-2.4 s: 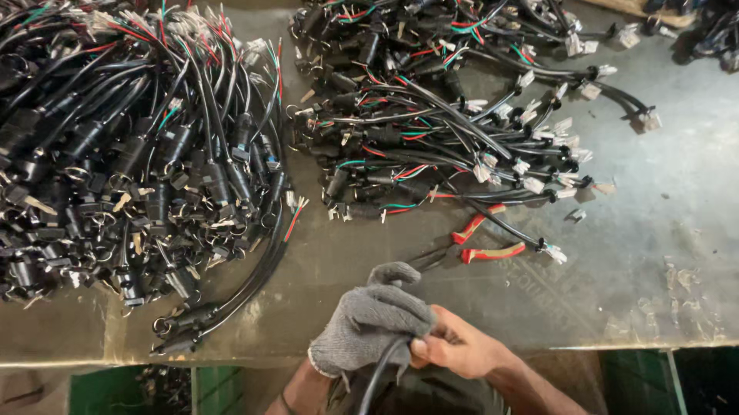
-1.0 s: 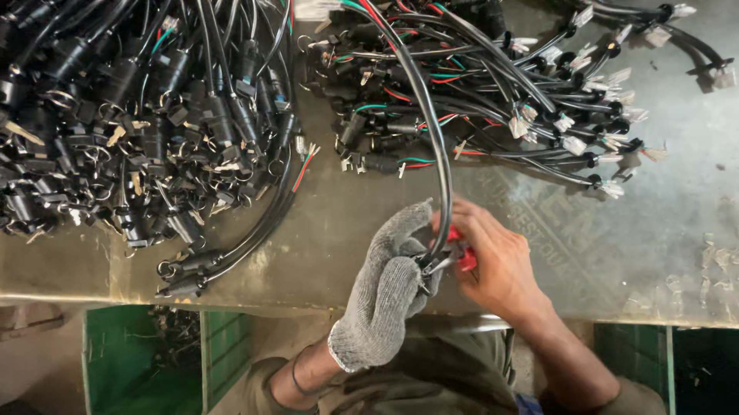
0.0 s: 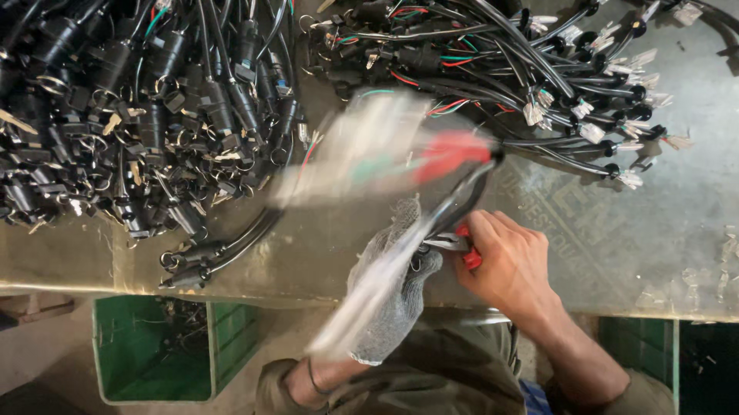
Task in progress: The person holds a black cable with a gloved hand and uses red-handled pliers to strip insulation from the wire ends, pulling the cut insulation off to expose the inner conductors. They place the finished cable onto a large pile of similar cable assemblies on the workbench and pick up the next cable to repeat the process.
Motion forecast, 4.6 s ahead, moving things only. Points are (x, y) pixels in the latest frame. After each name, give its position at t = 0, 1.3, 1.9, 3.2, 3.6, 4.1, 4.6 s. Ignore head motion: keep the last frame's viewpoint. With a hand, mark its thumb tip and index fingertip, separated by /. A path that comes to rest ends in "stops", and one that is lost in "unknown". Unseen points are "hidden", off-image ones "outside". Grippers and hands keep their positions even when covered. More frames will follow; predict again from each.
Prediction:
red-handled pliers: (464, 246) (462, 214) (479, 204) stops
black cable with key switch: (468, 190) (366, 137) (206, 106) stops
black cable with key switch: hidden hidden outside (443, 228) (534, 288) (552, 271) (467, 128)
left hand: (436, 262)/(420, 224) (367, 213)/(363, 175) (389, 144)/(365, 85) (384, 229)/(417, 217) (497, 274)/(533, 261) (521, 293)/(530, 284) (404, 177)/(443, 167)
right hand: (457, 253)/(471, 236) (433, 236)/(469, 187) outside/(619, 9) (444, 264)/(441, 253) (588, 255)/(543, 274) outside/(713, 266) (519, 144)/(487, 131)

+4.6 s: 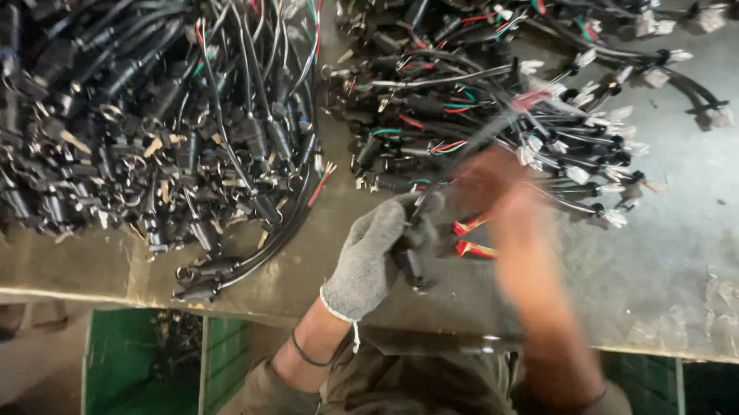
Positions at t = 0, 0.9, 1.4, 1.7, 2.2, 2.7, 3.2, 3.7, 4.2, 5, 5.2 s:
red-handled pliers: (464, 237) (464, 237) (464, 237) (464, 237) (464, 237) (464, 237) (464, 237) (464, 237) (515, 256) (455, 275) (452, 281)
black cable with key switch: (450, 171) (372, 239) (354, 260) (366, 258) (362, 251) (378, 228) (366, 315) (413, 184) (431, 176) (441, 184) (410, 186)
left hand: (392, 212)/(429, 204) (411, 261)/(415, 242) (423, 264)/(418, 237) (438, 282)/(430, 252) (430, 276)/(420, 251) (433, 277)/(432, 252) (432, 326)/(448, 306) (416, 268)/(429, 222) (431, 287)/(439, 262) (439, 301)/(408, 226) (439, 299)/(412, 239)
right hand: (499, 186)/(471, 173) (465, 272)/(444, 251) (456, 264)/(442, 246) (449, 272)/(440, 254) (442, 276)/(441, 254) (451, 280)/(436, 278) (446, 311)/(412, 281) (435, 302)/(456, 248) (483, 260)/(481, 263) (449, 285)/(457, 262) (450, 289)/(452, 267)

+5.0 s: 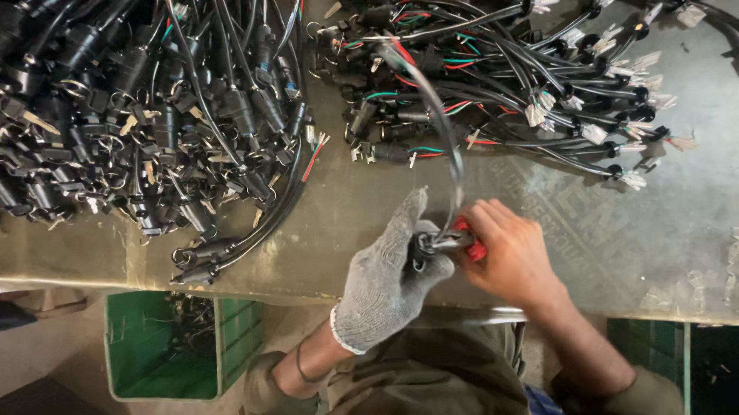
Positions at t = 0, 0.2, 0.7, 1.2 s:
red-handled pliers: (464, 240) (461, 246) (465, 245) (466, 255)
black cable with key switch: (448, 144) (415, 148) (468, 132) (475, 174)
left hand: (448, 266)/(415, 190) (448, 265)/(418, 204) (426, 245)/(421, 204) (436, 298)/(453, 238)
right hand: (457, 250)/(466, 226) (458, 253)/(460, 231) (455, 252)/(472, 239) (446, 257)/(451, 238)

